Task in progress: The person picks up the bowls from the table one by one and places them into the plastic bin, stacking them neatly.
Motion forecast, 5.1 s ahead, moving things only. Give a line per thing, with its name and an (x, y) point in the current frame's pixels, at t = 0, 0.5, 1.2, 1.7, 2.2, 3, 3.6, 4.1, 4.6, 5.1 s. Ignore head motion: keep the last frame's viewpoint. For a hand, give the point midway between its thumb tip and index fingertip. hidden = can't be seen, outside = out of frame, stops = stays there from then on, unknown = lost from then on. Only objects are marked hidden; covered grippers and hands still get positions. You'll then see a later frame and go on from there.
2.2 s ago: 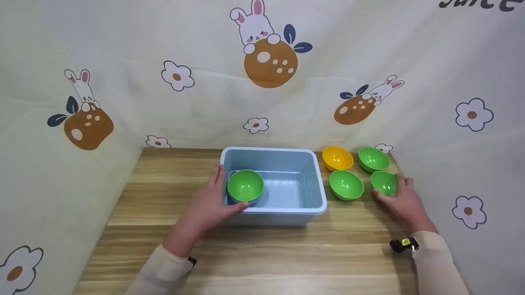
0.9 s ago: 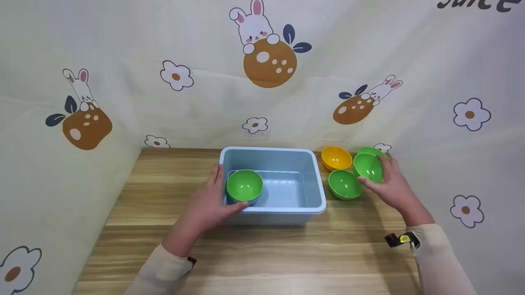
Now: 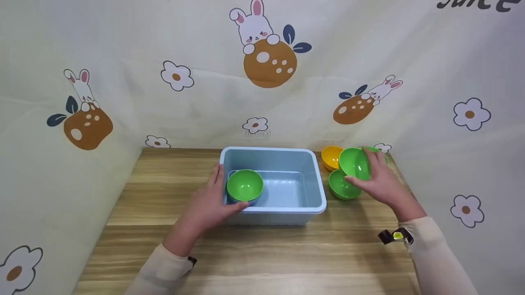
green plastic bowl: (355, 164) (343, 162) (327, 160) (317, 160) (310, 160) (296, 160) (284, 161) (274, 163) (265, 164) (257, 166)
right hand: (351, 164) (339, 162) (321, 161) (311, 161) (303, 161) (290, 162) (277, 164) (268, 166) (259, 168) (251, 170)

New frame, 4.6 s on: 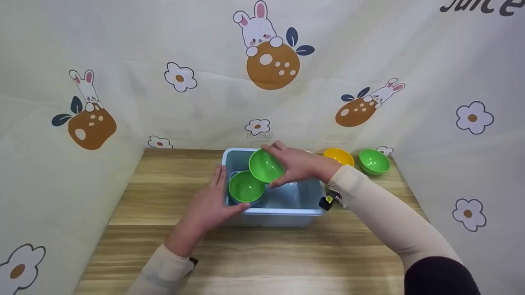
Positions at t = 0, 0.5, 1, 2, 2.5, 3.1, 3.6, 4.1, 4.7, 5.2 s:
green plastic bowl: (267, 166) (258, 168) (253, 172) (246, 182) stops
right hand: (261, 169) (253, 172) (247, 175) (241, 185) (241, 186) (240, 188) (241, 188) (248, 184) (273, 172) (305, 172)

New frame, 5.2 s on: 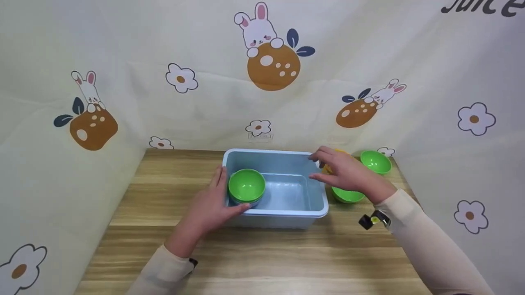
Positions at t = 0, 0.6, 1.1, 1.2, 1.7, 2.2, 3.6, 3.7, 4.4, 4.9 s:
green plastic bowl: (347, 194) (347, 194) (347, 194) (347, 194) (347, 194) (345, 187) (345, 187) (344, 187) (345, 186) (343, 183)
right hand: (305, 173) (330, 177) (343, 180) (344, 180) (346, 183) (345, 187) (343, 187) (343, 188) (346, 186) (346, 183)

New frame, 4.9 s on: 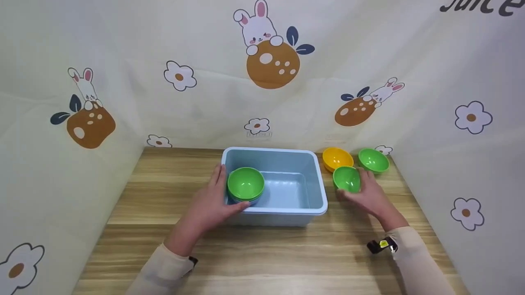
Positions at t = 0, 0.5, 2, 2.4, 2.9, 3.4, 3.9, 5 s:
green plastic bowl: (347, 179) (346, 176) (338, 164) (331, 163) (321, 162) (310, 161) (299, 160) (272, 163)
right hand: (345, 181) (343, 177) (335, 165) (327, 165) (317, 164) (306, 164) (294, 163) (266, 167)

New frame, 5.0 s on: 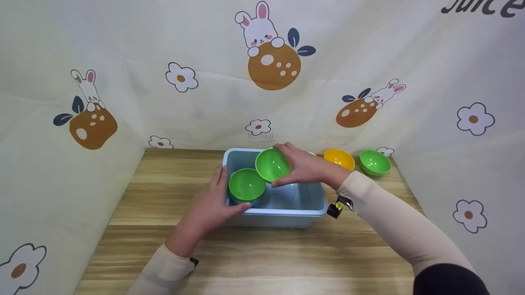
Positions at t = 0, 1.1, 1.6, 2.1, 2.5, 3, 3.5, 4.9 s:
green plastic bowl: (273, 165) (253, 170) (251, 172) (248, 176) (247, 179) stops
right hand: (267, 168) (248, 174) (245, 176) (242, 180) stops

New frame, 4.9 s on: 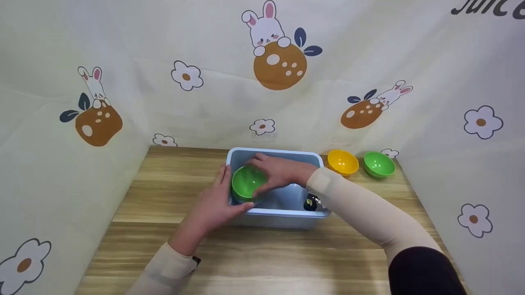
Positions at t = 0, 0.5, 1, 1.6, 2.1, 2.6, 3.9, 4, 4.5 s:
right hand: (245, 183) (259, 179) (295, 176) (332, 179) (352, 171) (380, 164) (377, 165) stops

